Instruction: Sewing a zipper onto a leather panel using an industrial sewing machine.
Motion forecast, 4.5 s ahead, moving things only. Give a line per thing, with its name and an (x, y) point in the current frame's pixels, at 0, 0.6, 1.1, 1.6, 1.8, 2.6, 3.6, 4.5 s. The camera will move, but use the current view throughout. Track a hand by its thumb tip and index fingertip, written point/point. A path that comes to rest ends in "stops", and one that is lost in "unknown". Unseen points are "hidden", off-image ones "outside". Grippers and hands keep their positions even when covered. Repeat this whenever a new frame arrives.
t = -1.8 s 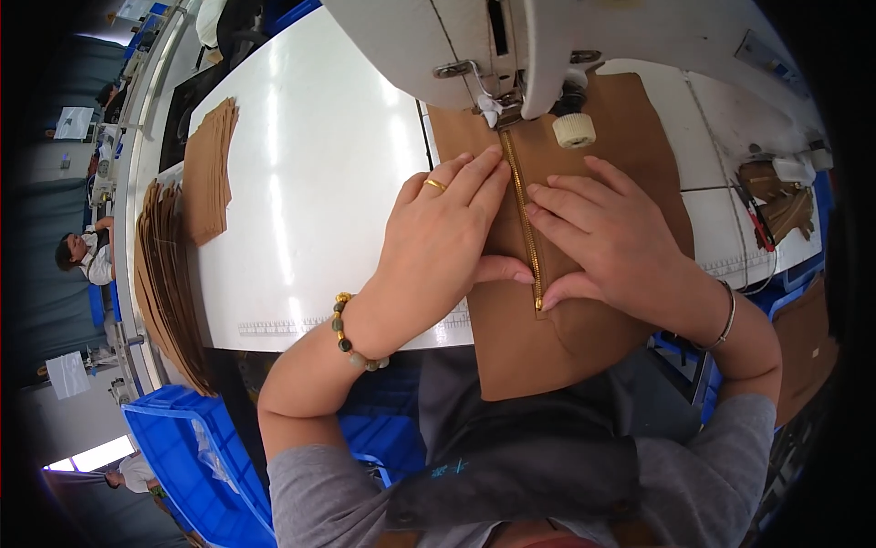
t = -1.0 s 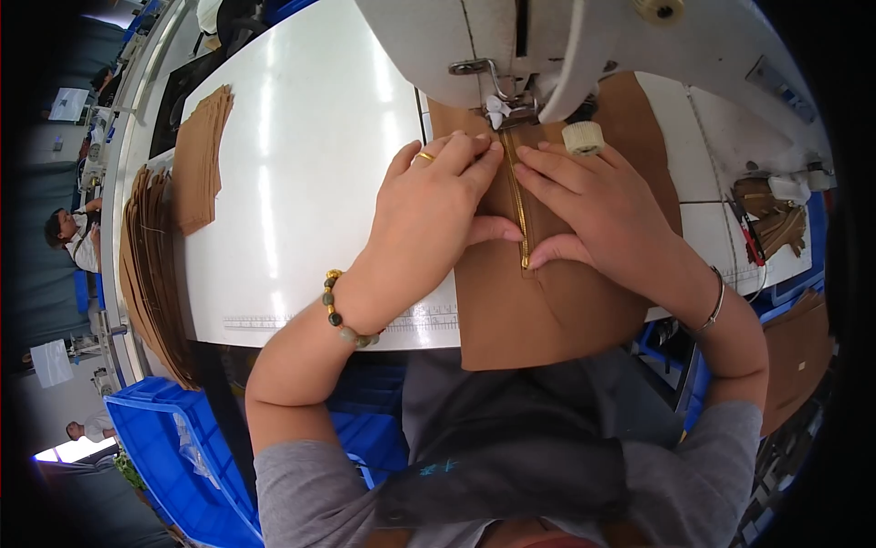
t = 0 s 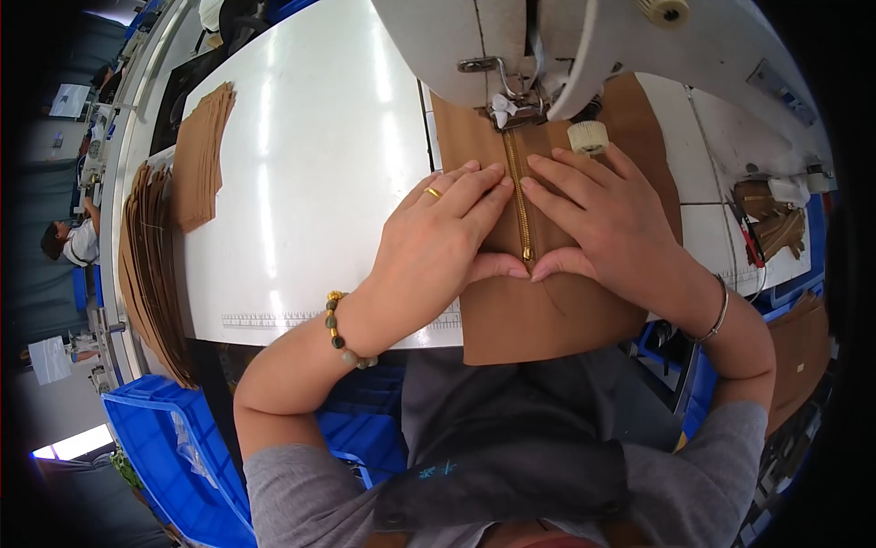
brown leather panel with gold zipper: (557, 208) (554, 176) (557, 172) (555, 173) (557, 173) (552, 131) (546, 122) (549, 121)
left hand: (512, 270)/(505, 181) (512, 222)/(497, 142) (504, 256)/(504, 189) (508, 261)/(507, 190) (509, 263)/(509, 193) (508, 207)/(501, 147) (512, 235)/(504, 161) (512, 215)/(497, 145)
right hand: (538, 272)/(533, 183) (532, 227)/(525, 151) (539, 250)/(530, 195) (539, 254)/(523, 198) (543, 258)/(534, 204) (531, 207)/(521, 152) (583, 146)/(548, 123) (526, 206)/(515, 145)

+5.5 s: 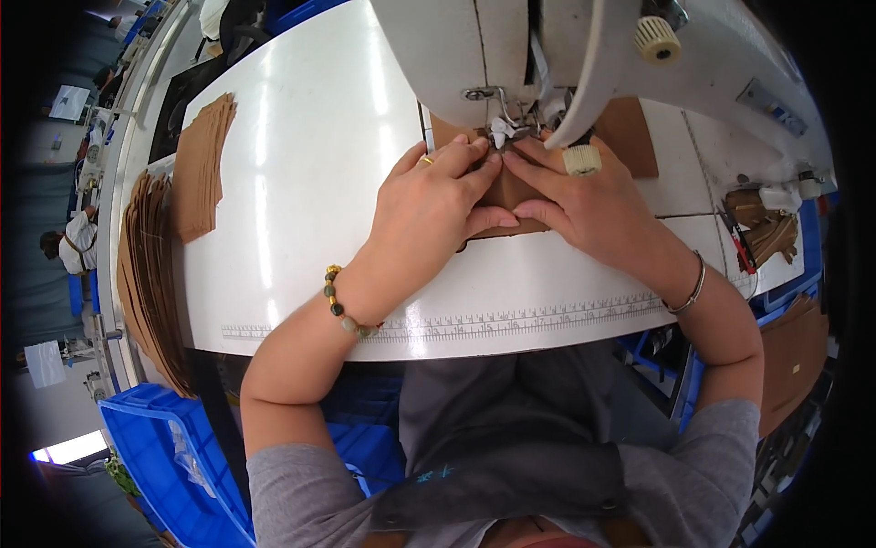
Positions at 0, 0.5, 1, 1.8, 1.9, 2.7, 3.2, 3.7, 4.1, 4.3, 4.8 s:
brown leather panel with gold zipper: (545, 134) (575, 148) (571, 178) (575, 202) (575, 200) (569, 201) (565, 195) (568, 189) stops
left hand: (508, 222)/(494, 157) (494, 216)/(481, 167) (492, 339)/(467, 336) (465, 290)/(439, 280) (456, 266)/(435, 259) (506, 252)/(485, 173) (511, 242)/(481, 164) (506, 236)/(477, 159) (503, 234)/(478, 159) (506, 237)/(480, 160) (500, 231)/(476, 157)
right hand: (520, 214)/(516, 161) (555, 225)/(572, 161) (540, 279)/(544, 250) (530, 249)/(521, 177) (530, 249)/(521, 176) (525, 235)/(519, 176) (525, 225)/(524, 171) (524, 216)/(514, 162) (596, 93)/(586, 89) (591, 101)/(592, 100) (553, 228)/(588, 215)

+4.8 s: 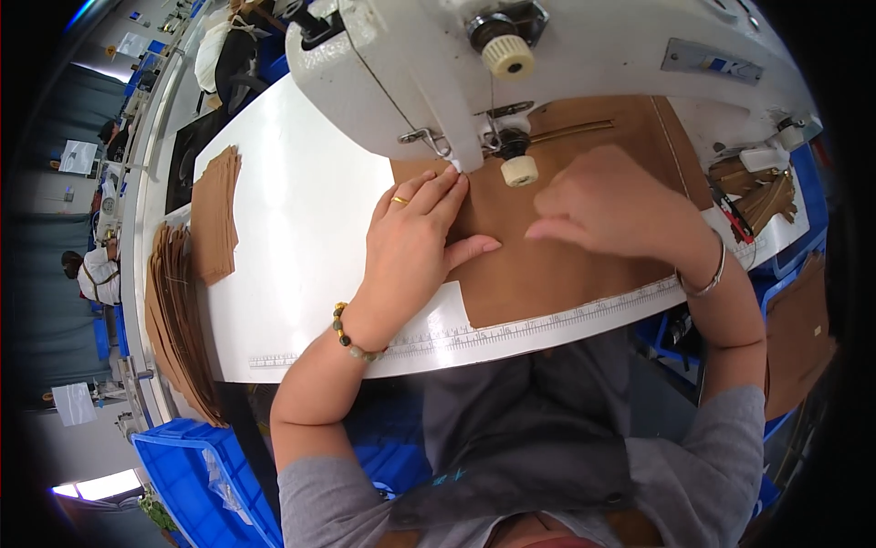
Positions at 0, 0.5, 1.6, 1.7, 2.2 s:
brown leather panel with gold zipper: (550, 196) (567, 181) (550, 280) (549, 294) (542, 310)
red and black thread snips: (731, 215) (731, 215) (731, 207) (727, 206) (759, 193)
left hand: (489, 245)/(457, 180) (465, 228)/(467, 177) (468, 344)/(454, 269) (466, 361)/(453, 288) (487, 401)/(476, 339)
right hand: (533, 235)/(566, 216) (350, 282)/(416, 94) (720, 208)/(725, 187) (728, 210)/(733, 186) (773, 204)/(767, 182)

